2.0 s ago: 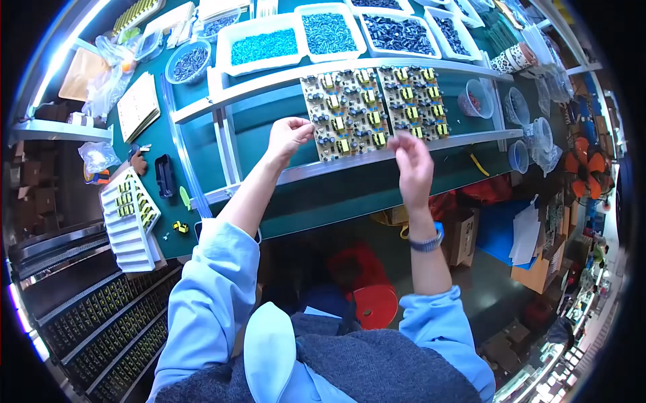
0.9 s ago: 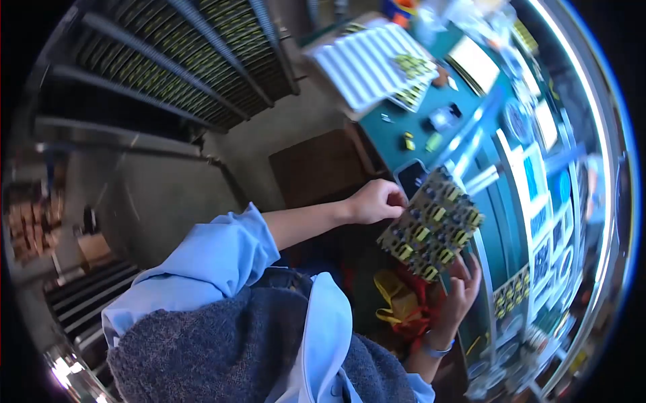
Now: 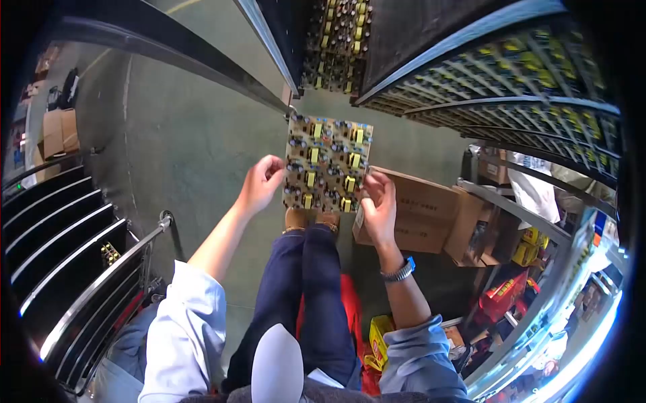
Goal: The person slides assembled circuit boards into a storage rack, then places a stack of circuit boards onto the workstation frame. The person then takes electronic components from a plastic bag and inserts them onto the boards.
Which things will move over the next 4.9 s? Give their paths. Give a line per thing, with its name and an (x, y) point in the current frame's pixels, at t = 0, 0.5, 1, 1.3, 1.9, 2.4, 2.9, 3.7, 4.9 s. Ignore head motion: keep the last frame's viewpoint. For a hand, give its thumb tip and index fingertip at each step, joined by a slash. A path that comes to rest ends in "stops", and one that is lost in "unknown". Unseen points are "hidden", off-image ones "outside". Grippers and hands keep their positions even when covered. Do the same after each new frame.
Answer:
circuit board panel with yellow transformers: (327, 164) (324, 128) (324, 121) (325, 115) (327, 103) (329, 99) (330, 83) (335, 36) hidden
left hand: (283, 171)/(284, 169) (289, 131)/(290, 129) (291, 123)/(292, 121) (292, 116)/(293, 114) (295, 105)/(297, 105) (293, 100)/(299, 103) (286, 248)/(272, 242) (297, 312)/(273, 286) (274, 325)/(255, 303)
right hand: (365, 200)/(374, 175) (357, 157)/(363, 138) (357, 148)/(364, 129) (357, 142)/(366, 123) (364, 153)/(367, 141) (324, 150)/(327, 135) (325, 133)/(329, 120) (339, 70)/(338, 69) (392, 355)/(394, 346)

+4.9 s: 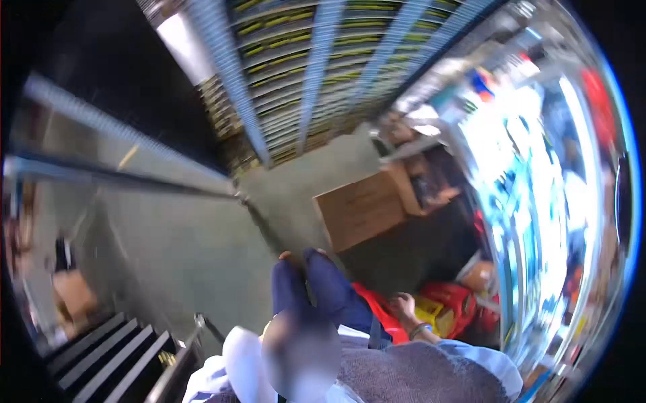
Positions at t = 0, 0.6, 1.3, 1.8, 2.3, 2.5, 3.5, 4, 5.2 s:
circuit board panel with yellow transformers: hidden (541, 296) (533, 290) (538, 290) (530, 263) (493, 262) (251, 206) (250, 193) (248, 178)
left hand: (292, 319)/(275, 315) (510, 282)/(511, 276) (530, 283)/(528, 281) (533, 283)/(532, 282) (510, 261)/(509, 258) (463, 269)/(461, 264) (237, 221)/(236, 218) (237, 206)/(237, 204) (233, 189)/(235, 189)
right hand: (394, 299)/(393, 293) (518, 323)/(519, 321) (536, 303)/(531, 301) (541, 304)/(536, 301) (540, 279)/(536, 270) (514, 269)/(509, 257) (277, 202)/(278, 195) (274, 187)/(275, 182) (285, 184)/(282, 181)

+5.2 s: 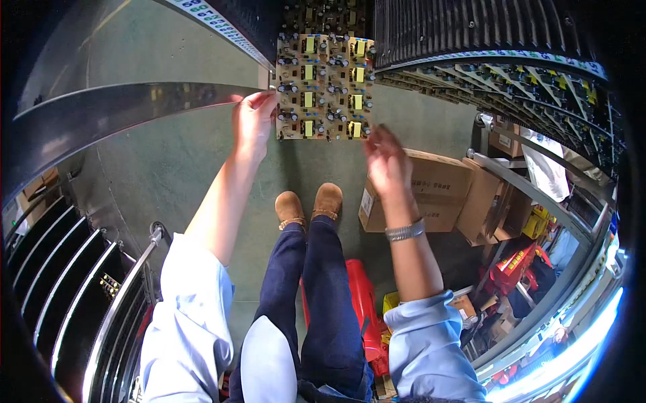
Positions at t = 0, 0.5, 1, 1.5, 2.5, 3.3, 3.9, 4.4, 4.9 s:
circuit board panel with yellow transformers: (325, 88) (325, 79) (325, 54) (326, 23) (327, 25) (328, 23) (323, 37) (319, 41) (318, 40)
left hand: (277, 95)/(279, 95) (274, 90)/(277, 87) (255, 211)/(257, 208) (291, 312)/(267, 293) (282, 172)/(279, 166) (274, 70)/(278, 72) (272, 85)/(278, 85) stops
right hand: (386, 138)/(380, 126) (338, 148)/(330, 128) (337, 114)/(330, 100) (338, 85)/(331, 73) (332, 100)/(328, 95) (342, 85)/(335, 76) outside outside outside

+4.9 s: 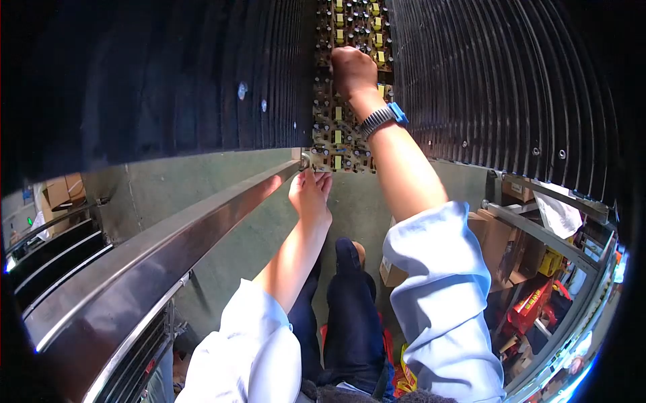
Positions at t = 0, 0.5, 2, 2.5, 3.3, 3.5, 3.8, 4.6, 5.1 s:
small black capacitor: (335, 62) (332, 113) (367, 161) (372, 165) (372, 178) (377, 188) (374, 197) stops
right hand: (340, 62)/(340, 63) (337, 117)/(334, 110) (370, 167)/(371, 157) (373, 175)/(378, 158) (374, 187)/(378, 172) (378, 195)/(381, 184) (375, 204)/(379, 195) stops

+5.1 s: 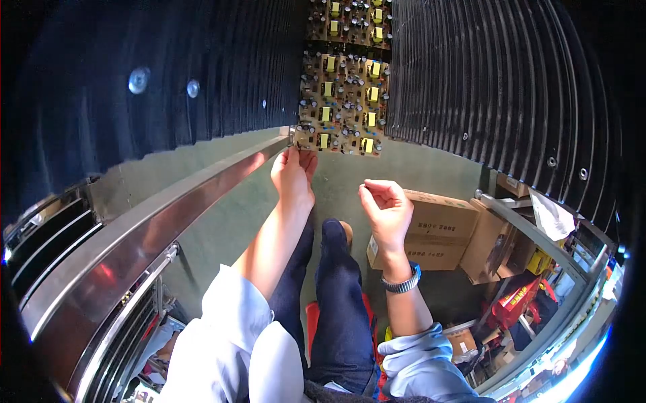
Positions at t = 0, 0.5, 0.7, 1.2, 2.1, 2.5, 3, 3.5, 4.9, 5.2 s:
circuit board panel with yellow transformers: (342, 103) (341, 103) (341, 103) (340, 102) (342, 102) (341, 102) (341, 102) (341, 102) (337, 106) (330, 108)
small black capacitor: (362, 185) (360, 189) (359, 188) (356, 187) (350, 140) (347, 152) (346, 150) (344, 141) (335, 31) (333, 24)

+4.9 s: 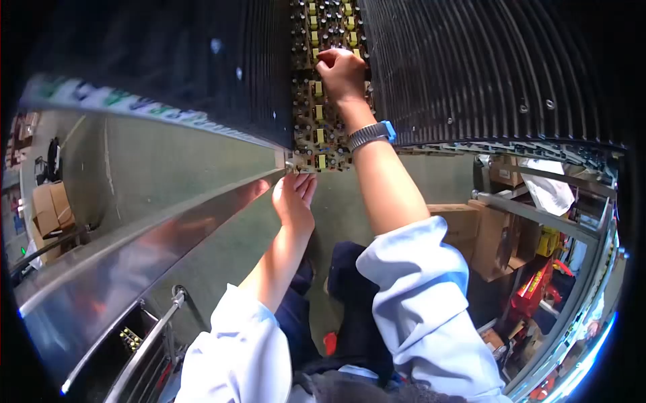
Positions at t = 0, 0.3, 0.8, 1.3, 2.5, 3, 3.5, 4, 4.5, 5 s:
circuit board panel with yellow transformers: (330, 126) (324, 129) (324, 136) (323, 138) (324, 139) (331, 136) (337, 134) hidden hidden hidden
left hand: (291, 172)/(299, 168) (288, 172)/(297, 172) (289, 174)/(298, 168) (289, 174)/(298, 170) (290, 174)/(298, 167) (294, 167)/(297, 163) (285, 287)/(277, 265) (284, 396)/(274, 375) outside/(371, 394) unknown
right hand: (319, 60)/(319, 56) (316, 57)/(314, 48) (317, 60)/(315, 47) (324, 61)/(319, 44) (317, 72)/(310, 57) (377, 231)/(376, 226) (338, 311)/(336, 303) outside outside outside

